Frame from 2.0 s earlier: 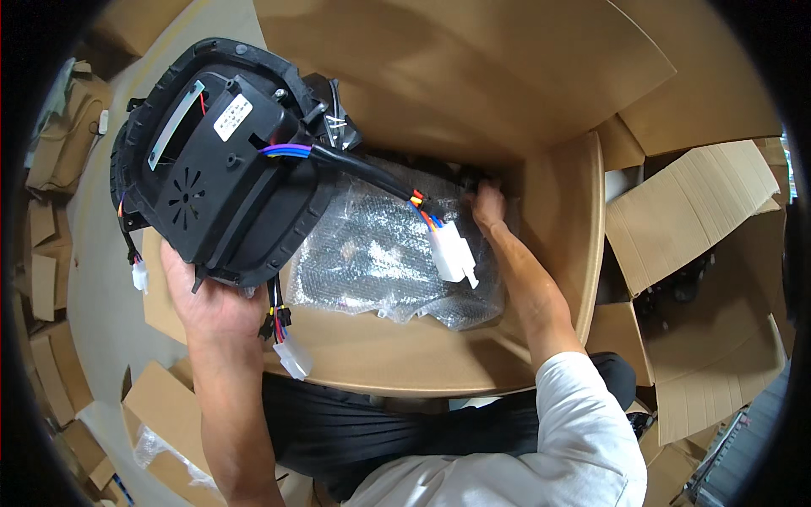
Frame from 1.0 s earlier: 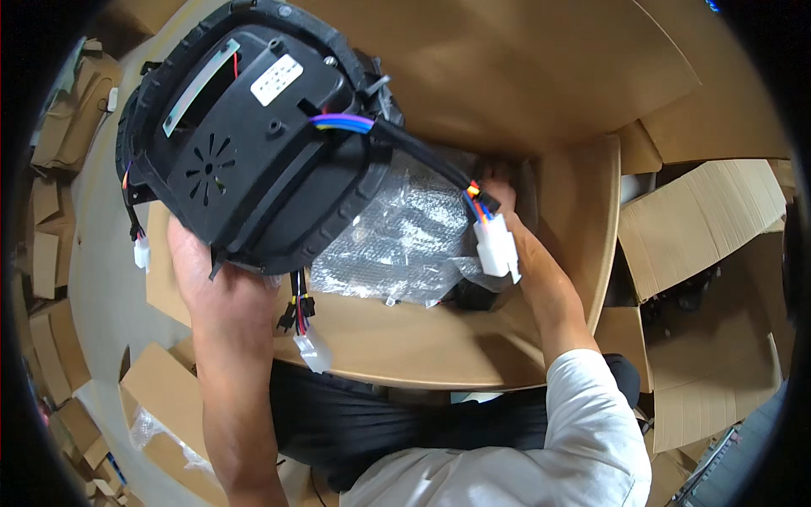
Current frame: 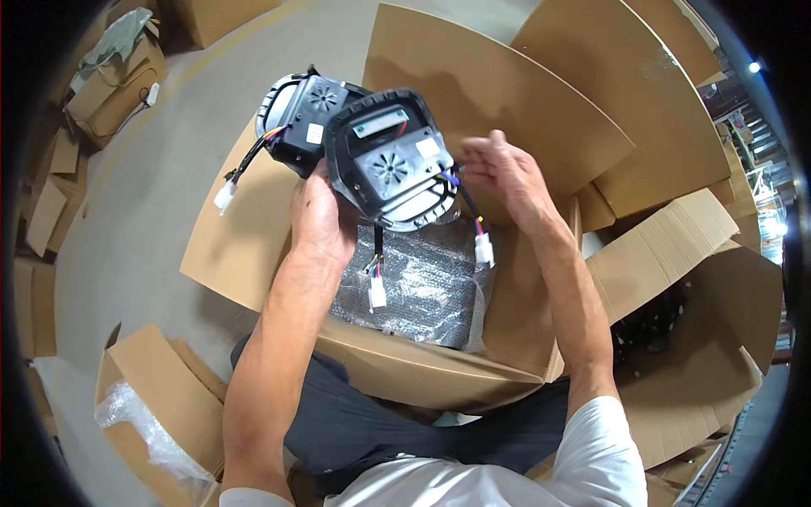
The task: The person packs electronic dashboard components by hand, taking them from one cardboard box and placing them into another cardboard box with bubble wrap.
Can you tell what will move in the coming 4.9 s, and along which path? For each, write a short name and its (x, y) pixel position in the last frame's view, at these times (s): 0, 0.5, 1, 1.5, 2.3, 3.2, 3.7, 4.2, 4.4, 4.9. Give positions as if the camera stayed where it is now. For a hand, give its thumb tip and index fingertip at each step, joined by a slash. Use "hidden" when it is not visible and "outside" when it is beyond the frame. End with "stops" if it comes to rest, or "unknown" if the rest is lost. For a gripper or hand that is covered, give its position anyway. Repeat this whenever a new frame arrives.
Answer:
black dashboard component with wires: (390, 158) (453, 142) (413, 222) (414, 218) (407, 216) stops
black dashboard component with wires: hidden (386, 176) (366, 167) (393, 171) (441, 226) stops
black dashboard component with wires: (304, 120) (328, 121) (297, 118) (323, 117) (335, 125) (437, 177) (482, 238) stops
left hand: (329, 149)/(350, 143) (329, 142)/(337, 144) (306, 137)/(316, 140) (326, 141)/(334, 135) (333, 147)/(342, 147) (381, 193)/(411, 151) (392, 213)/(406, 163) (404, 235)/(424, 189) (412, 256)/(434, 217) (467, 395)/(466, 362)
right hand: (482, 145)/(466, 149) (433, 176)/(450, 145) (426, 213)/(422, 214) (419, 212)/(431, 213) (457, 217)/(447, 218) (448, 181)/(421, 180) (487, 240)/(482, 239) (457, 254)/(457, 253) (467, 231)/(472, 223) (630, 330)/(633, 325)

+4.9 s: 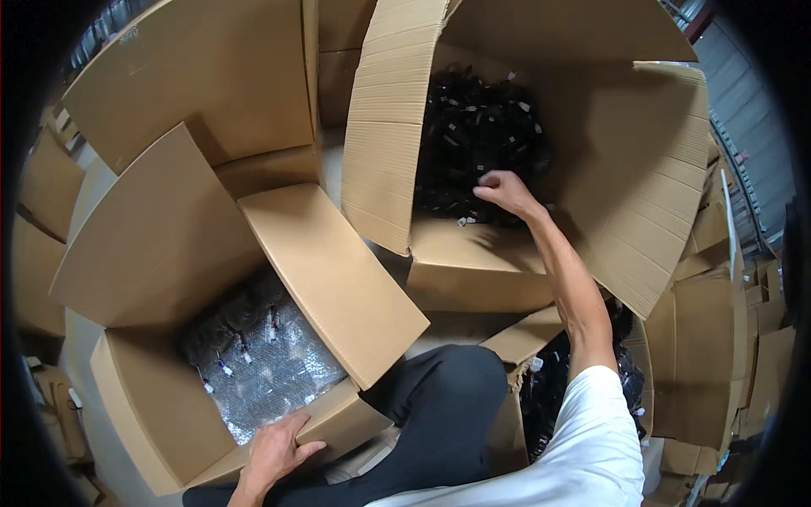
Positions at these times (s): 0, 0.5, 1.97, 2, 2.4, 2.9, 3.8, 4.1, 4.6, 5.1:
black dashboard component with wires: hidden hidden (237, 332) (224, 339) (104, 415) (81, 316) (225, 369) (218, 378) hidden hidden
black dashboard component with wires: hidden hidden (313, 358) (298, 361) (153, 423) (115, 390) (96, 421) (102, 411) (125, 377) (257, 355)
left hand: (327, 447)/(307, 419) (324, 458)/(302, 431) (221, 381)/(278, 327) (208, 378)/(267, 330) (105, 441)/(122, 384) (113, 407)/(124, 398) (85, 436)/(89, 417) (86, 426)/(96, 407) (97, 406)/(124, 394) (99, 401)/(117, 389)
right hand: (474, 195)/(478, 185) (435, 210)/(429, 175) (304, 373)/(302, 302) (291, 374)/(293, 304) (199, 424)/(160, 443) (96, 265)/(85, 269) (220, 378)/(230, 363) (215, 381)/(226, 360) (139, 385)/(134, 366) (243, 343)/(243, 347)

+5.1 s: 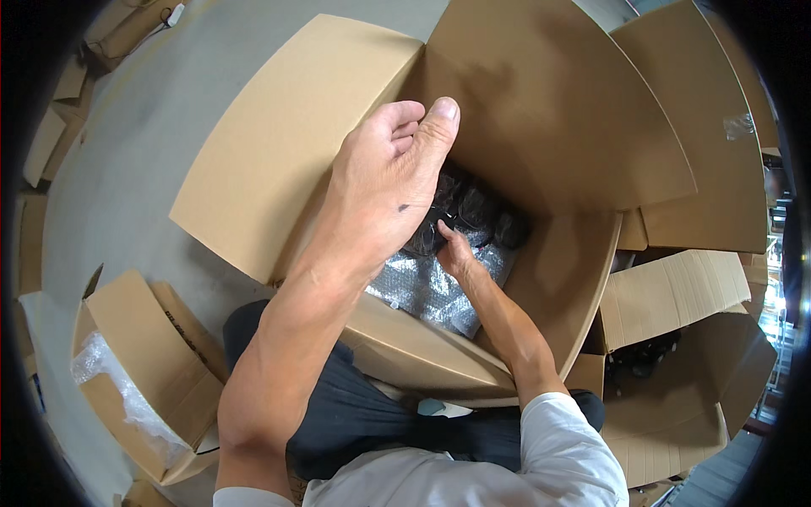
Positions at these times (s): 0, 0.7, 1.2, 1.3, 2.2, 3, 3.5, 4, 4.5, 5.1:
black dashboard component with wires: (426, 233) (434, 237) (441, 241) stops
black dashboard component with wires: hidden hidden hidden hidden hidden hidden (654, 373) (572, 386) (626, 300) (456, 248)
black dashboard component with wires: hidden hidden hidden hidden hidden hidden (673, 359) (629, 384) (664, 307) (443, 115)
left hand: (453, 100)/(428, 115) (444, 120)/(418, 119) (466, 396)/(474, 361) (474, 396)/(480, 364) (473, 399)/(480, 365) (471, 403)/(482, 372) (488, 395)/(501, 362) (549, 334)/(571, 334) (555, 189)/(559, 184) (443, 69)/(450, 76)
right hand: (440, 218)/(428, 215) (427, 223)/(435, 222) (642, 345)/(645, 343) (613, 352)/(619, 347) (608, 337)/(612, 331) (608, 317)/(616, 308) (658, 373)/(657, 368) (588, 356)/(614, 333) (561, 305)/(636, 243) (466, 255)/(464, 253)

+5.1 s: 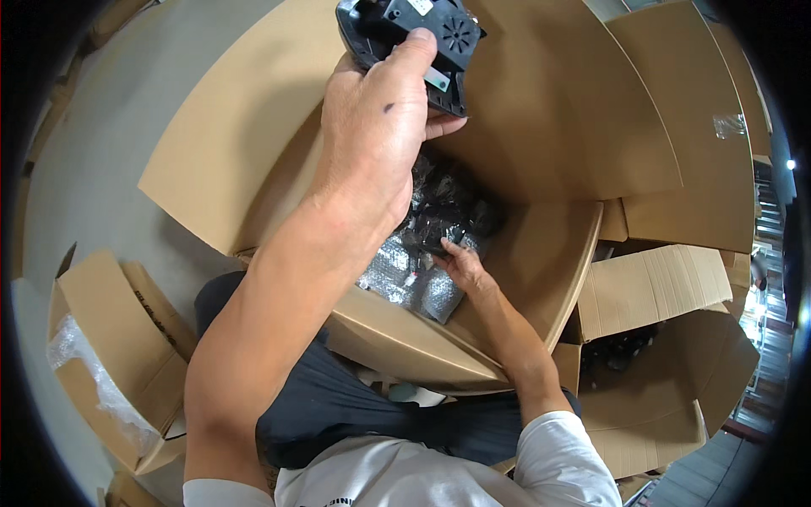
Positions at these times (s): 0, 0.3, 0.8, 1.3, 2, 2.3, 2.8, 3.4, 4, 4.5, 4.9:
black dashboard component with wires: (412, 44) (447, 63) (557, 243) (494, 252) (493, 270) stops
left hand: (426, 34)/(434, 45) (461, 69)/(465, 87) (499, 226)/(569, 193) (467, 177)/(483, 124) (459, 208)/(497, 152) (428, 289)/(458, 249) (450, 386)/(456, 349) (452, 388)/(463, 352) stops
right hand: (444, 238)/(442, 236) (437, 242)/(445, 248) (590, 184)/(539, 177) (495, 238)/(490, 241) (444, 263)/(457, 247) (539, 329)/(535, 296) (569, 369)/(580, 359) (577, 356)/(577, 355) (568, 360)/(586, 351) (577, 354)/(583, 346) (581, 366)/(596, 359)

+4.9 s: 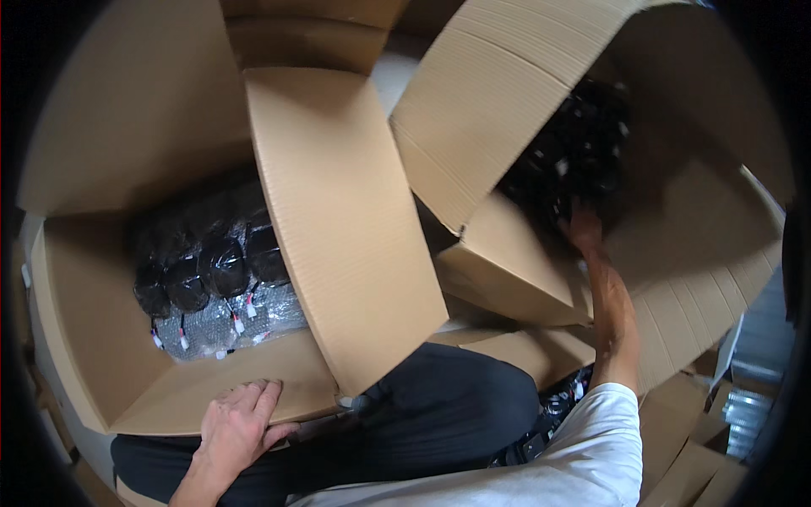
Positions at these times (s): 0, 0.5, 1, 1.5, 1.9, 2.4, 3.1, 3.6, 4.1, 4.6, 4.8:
black dashboard component with wires: hidden (604, 170) (142, 337) (166, 292) (182, 333) (173, 336) stops
black dashboard component with wires: hidden hidden hidden hidden hidden hidden hidden hidden (613, 133) (638, 124) (320, 358)
black dashboard component with wires: hidden hidden hidden hidden hidden hidden hidden hidden hidden (583, 206) (394, 402)
left hand: (296, 431)/(278, 386) (226, 339)/(241, 310) (100, 293)/(129, 260) unknown
right hand: (564, 219)/(575, 196) (617, 221)/(614, 191) (206, 417)/(146, 383) (147, 293)/(169, 286) (179, 342)/(191, 336) (177, 346)/(184, 329) (589, 138)/(594, 146) (609, 102)/(605, 116) (603, 145)/(599, 148) (646, 188)/(622, 151) (470, 360)/(449, 279)

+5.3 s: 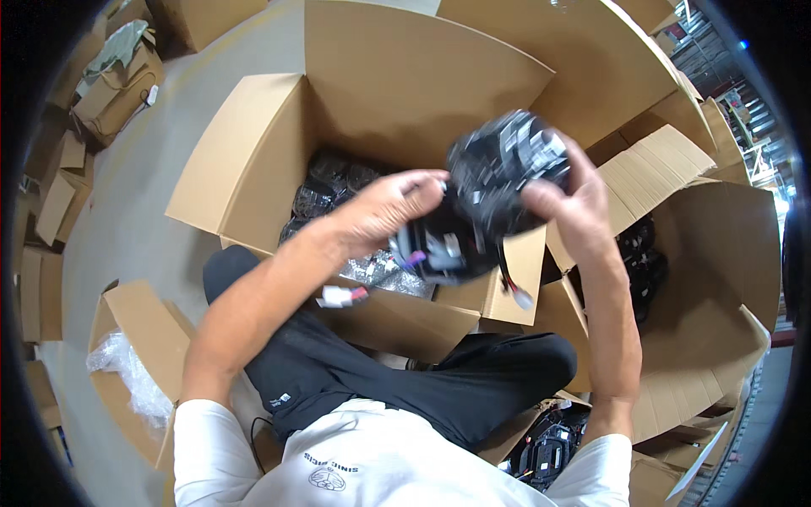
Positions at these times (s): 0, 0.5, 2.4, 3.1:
black dashboard component with wires: (509, 171) (359, 258) hidden (363, 251)
black dashboard component with wires: (446, 238) (301, 107) (389, 275) (404, 268)
left hand: (445, 187)/(454, 191) (286, 93)/(287, 94) (361, 172)/(356, 138) (354, 218)/(364, 187)
right hand: (531, 182)/(535, 136) (359, 252)/(370, 243) (392, 264)/(398, 270) (404, 249)/(409, 236)

